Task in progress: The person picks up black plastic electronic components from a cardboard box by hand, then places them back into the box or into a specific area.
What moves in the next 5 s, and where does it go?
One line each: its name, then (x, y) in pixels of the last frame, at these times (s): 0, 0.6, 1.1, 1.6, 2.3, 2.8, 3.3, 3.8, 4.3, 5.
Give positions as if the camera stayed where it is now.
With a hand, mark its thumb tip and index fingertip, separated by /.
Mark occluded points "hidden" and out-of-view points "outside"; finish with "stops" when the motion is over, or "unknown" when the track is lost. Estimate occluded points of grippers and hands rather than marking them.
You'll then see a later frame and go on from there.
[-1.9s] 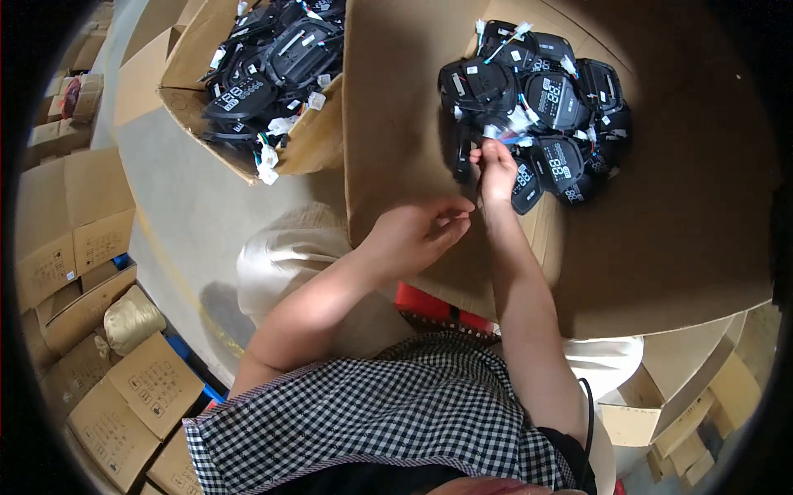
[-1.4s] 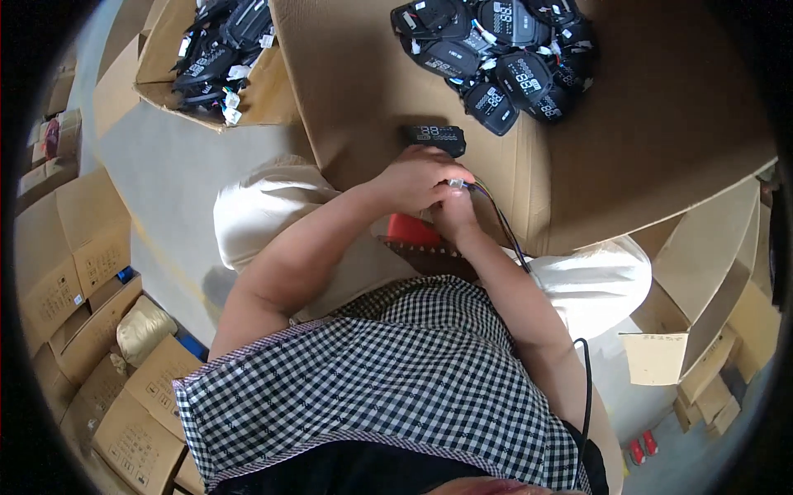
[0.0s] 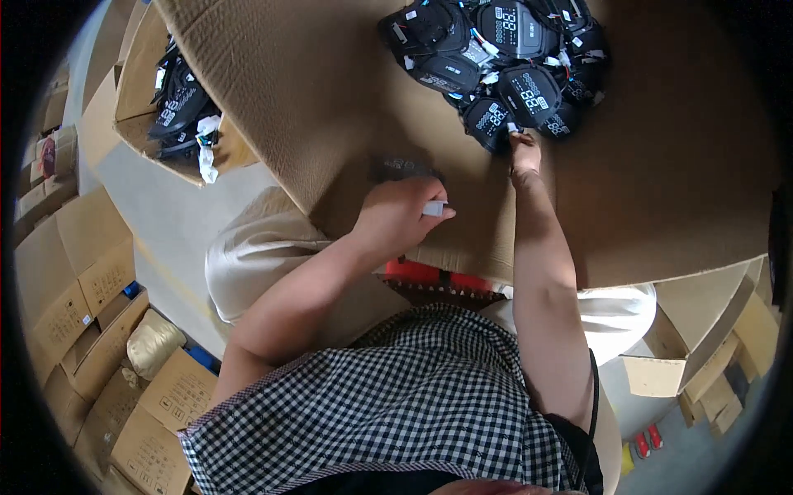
white test plug with coloured wires: (513, 129) (466, 138) (469, 222) (462, 211) (492, 147) (501, 169) (461, 249) (474, 228) (448, 249) (453, 243)
black display unit with white plug: (403, 170) (392, 169) (390, 171) (388, 173) (382, 172) (380, 173) (406, 187) (399, 183) (389, 179) (367, 207)
black display unit with white plug: (488, 121) (475, 111) (421, 236) (425, 284) (440, 230) (438, 217) (446, 288) hidden hidden hidden
black display unit with white plug: hidden hidden (489, 119) (489, 119) (489, 119) (526, 156) (480, 215) (461, 211) (455, 202) (440, 214)
left hand: (446, 214)/(431, 201) (444, 211)/(435, 200) (409, 124)/(419, 128) (433, 219)/(441, 207) (420, 241)/(422, 232) (440, 218)/(451, 202) (446, 246)/(471, 215) (444, 244)/(452, 223) (419, 246)/(440, 234) (411, 271)/(410, 255)
right hand: (507, 133)/(503, 133) (482, 149)/(481, 144) (492, 224)/(489, 216) (469, 220)/(464, 226) (493, 162)/(489, 160) (518, 187)/(517, 184) (468, 256)/(465, 251) (481, 240)/(479, 244) (454, 255)/(458, 265) (413, 263)/(413, 259)

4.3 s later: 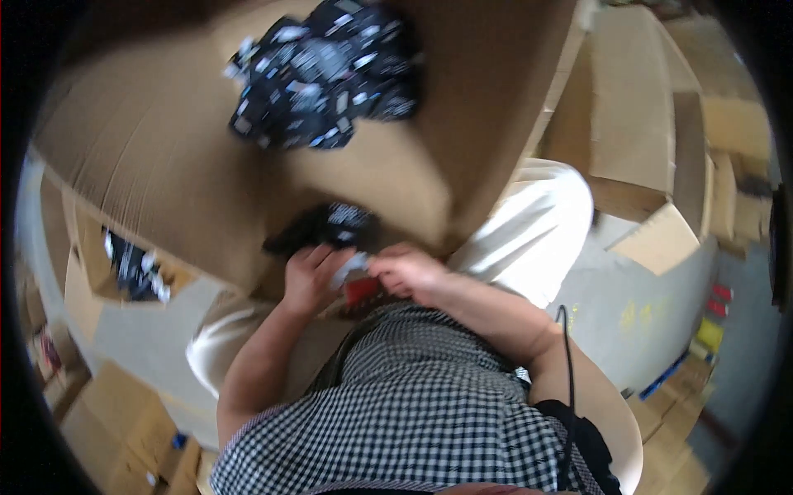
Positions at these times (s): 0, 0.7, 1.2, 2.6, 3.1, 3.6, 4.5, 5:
white test plug with coloured wires: (361, 262) (367, 256) (371, 252) (356, 121) (327, 201) (332, 194) (340, 183) (316, 187)
black display unit with white plug: (291, 235) (298, 266) (190, 330) hidden hidden hidden hidden hidden
black display unit with white plug: (346, 224) (354, 240) (259, 313) hidden hidden hidden hidden hidden
black display unit with white plug: hidden hidden hidden (393, 97) (296, 182) (322, 267) (337, 264) (322, 261)
left hand: (343, 273)/(349, 255) (359, 297)/(349, 284) (158, 333)/(142, 335) (297, 231)/(290, 209) (253, 188)/(292, 182) (300, 200)/(317, 205) (317, 208)/(315, 194) (308, 212)/(310, 195)
right hand: (369, 265)/(377, 271) (354, 290)/(358, 286) (378, 259)/(377, 264) (363, 126)/(362, 123) (329, 201)/(332, 196) (359, 272)/(349, 269) (347, 185)/(349, 195) (322, 177)/(330, 185)

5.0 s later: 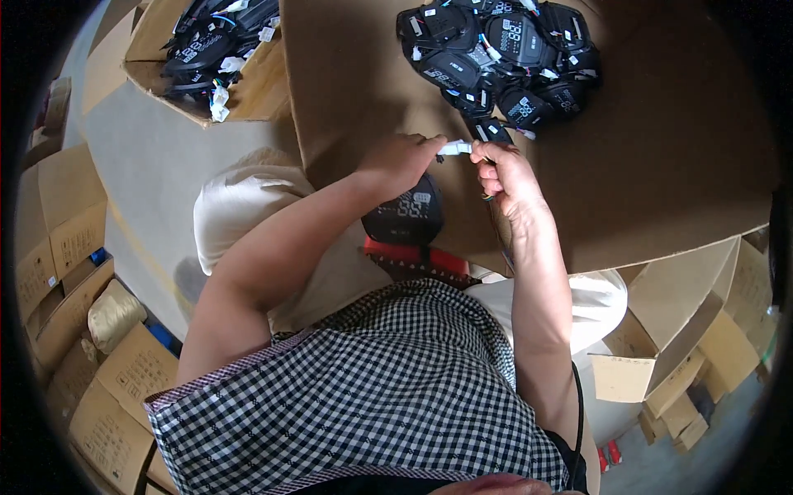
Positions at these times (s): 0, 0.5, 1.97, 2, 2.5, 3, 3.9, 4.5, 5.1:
white test plug with coloured wires: (463, 147) (456, 155) (513, 208) (509, 205) (475, 197) (461, 261) (536, 113) (446, 108) (524, 216)
black display unit with white plug: (404, 210) (398, 210) (399, 211) (400, 208) (405, 213) (369, 214) (403, 226) (427, 235) (409, 218)
black display unit with white plug: (491, 131) (491, 131) (479, 190) (476, 192) (456, 168) (424, 196) (443, 178) (467, 207) (437, 167)
black display unit with white plug: hidden hidden hidden hidden hidden hidden hidden (430, 102) (486, 187)
left hand: (428, 158)/(440, 144) (430, 159)/(434, 153) (453, 152)/(464, 142) (455, 160)/(463, 151) (452, 199)/(454, 184) (434, 258)/(444, 245) (472, 226)/(452, 226) (468, 181)/(457, 174) (441, 123)/(449, 134)
right hand: (478, 145)/(478, 158) (467, 156)/(467, 167) (513, 213)/(507, 208) (510, 212)/(505, 207) (483, 203)/(477, 217) (474, 262)/(472, 276) (534, 122)/(525, 128) (454, 122)/(451, 117) (523, 224)/(517, 224)

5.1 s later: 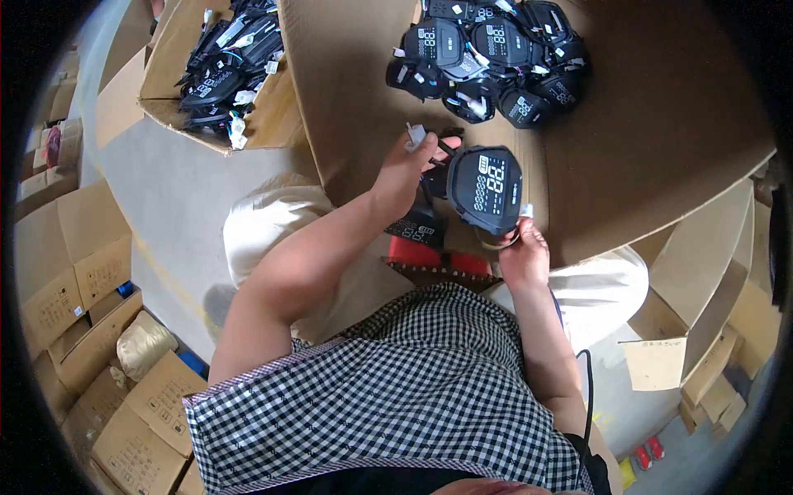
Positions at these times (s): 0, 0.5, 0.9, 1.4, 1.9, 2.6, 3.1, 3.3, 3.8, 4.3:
white test plug with coloured wires: (527, 212) (532, 192) (470, 154) (449, 151) (452, 143) (452, 216) (489, 203) (471, 208) (430, 251) (527, 189)
black display unit with white plug: (436, 177) (433, 199) (426, 190) (398, 144) (417, 145) (443, 156) (443, 156) (433, 156) (400, 162) (393, 198)
black display unit with white plug: (484, 188) (462, 190) (450, 188) (442, 167) (458, 182) (468, 168) (464, 164) (455, 169) (427, 179) (431, 224)
black display unit with white plug: (470, 100) (470, 100) (470, 100) (470, 100) (466, 117) (486, 183) (480, 192) (474, 192) (461, 204) (460, 220)
left hand: (432, 134)/(442, 144) (453, 150)/(450, 154) (444, 152)/(441, 150) (428, 173)/(420, 164) (450, 197)/(438, 178) (453, 213)/(456, 190) (455, 201)/(455, 188) (446, 206)/(445, 194) (404, 243)/(421, 225) (417, 286)/(429, 267)
right hand: (527, 220)/(521, 220) (528, 203)/(518, 207) (477, 161)/(472, 169) (462, 146)/(457, 151) (457, 151)/(455, 147) (468, 223)/(465, 221) (496, 215)/(492, 219) (492, 221)/(491, 212) (435, 270)/(439, 270) (530, 204)/(526, 204)

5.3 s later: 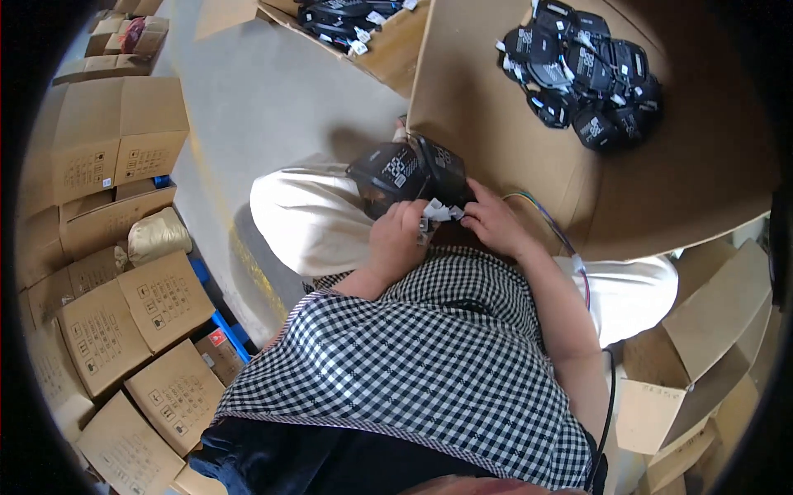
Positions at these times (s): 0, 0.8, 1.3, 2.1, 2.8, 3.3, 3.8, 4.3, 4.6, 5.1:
white test plug with coloured wires: (456, 214) (449, 214) (486, 214) (580, 218) (601, 192) (591, 160) (626, 143) (553, 199) (539, 207) (565, 199)
large open cardboard box: (582, 111) (582, 111) (582, 111) (582, 111) (582, 111) (582, 111) (601, 115) (630, 127) stops
black display unit with white plug: (387, 171) (400, 134) (430, 158) hidden hidden hidden hidden hidden hidden hidden
black display unit with white plug: (442, 170) (460, 192) (425, 213) hidden hidden hidden hidden hidden hidden hidden
black display unit with white plug: hidden hidden hidden hidden (605, 87) (540, 91) (560, 191) (533, 171) (533, 153) (519, 190)
black display unit with white plug: hidden hidden hidden hidden hidden hidden (551, 159) (584, 138) stops
left hand: (431, 229)/(428, 204) (464, 134)/(444, 121) (380, 174)/(375, 166) outside (625, 91)/(626, 70) (540, 147)/(542, 136) (516, 196)/(520, 190) (520, 212)/(529, 195) (523, 216)/(525, 200) (515, 196)/(513, 184)
right hand: (469, 217)/(472, 211) (458, 223)/(456, 212) (453, 237)/(456, 227) (577, 226)/(561, 232) (604, 202)/(597, 202) (594, 179)/(596, 181) (623, 158)/(621, 159) (555, 206)/(545, 217) (538, 216)/(533, 225) (567, 209)/(560, 215)

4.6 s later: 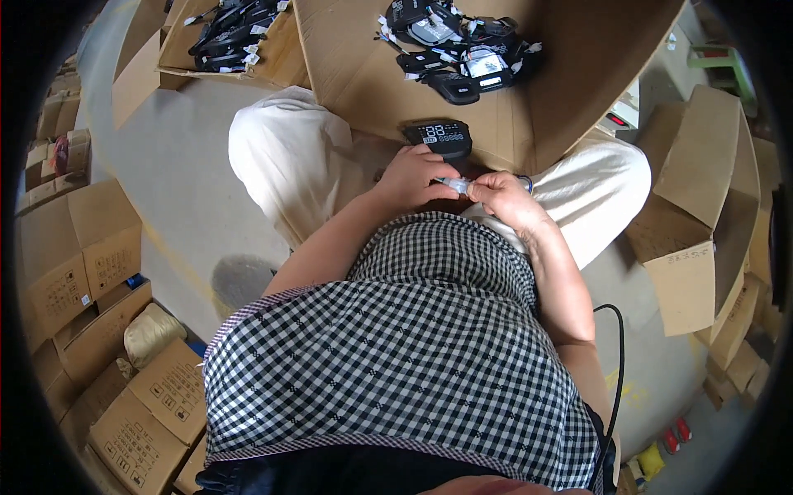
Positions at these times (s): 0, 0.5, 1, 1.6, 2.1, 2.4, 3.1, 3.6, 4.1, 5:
white test plug with coloured wires: (463, 187) (486, 169) (483, 133) (557, 100) (513, 164) (470, 73) (412, 78) (503, 97) (466, 102) (493, 227)
black display unit with white plug: (439, 140) (428, 180) (401, 160) (415, 192) (408, 190) (398, 196) (384, 207) (399, 211) (425, 197) (416, 152)
black display unit with white plug: (454, 87) (454, 87) (459, 128) (483, 85) (411, 175) (405, 183) (418, 180) (438, 136) (448, 149) (468, 180)
black display unit with white plug: (486, 68) (486, 68) (486, 68) (486, 68) (486, 68) (486, 68) (505, 118) (510, 131) (488, 102) (485, 200)
left hand: (451, 202)/(449, 185) (425, 188)/(422, 177) (399, 101)/(397, 105) (398, 92)/(425, 106) (391, 79)/(428, 76) (424, 88)/(454, 93) (390, 81)/(422, 87) (400, 114)/(422, 117) (453, 144)/(459, 108) (459, 240)/(474, 223)
right hand: (465, 196)/(465, 206) (492, 177)/(488, 186) (490, 135)/(494, 140) (554, 119)/(543, 114) (516, 168)/(502, 169) (482, 78)/(481, 94) (426, 64)/(426, 83) (499, 100)/(500, 105) (469, 124)/(469, 118) (503, 240)/(509, 242)

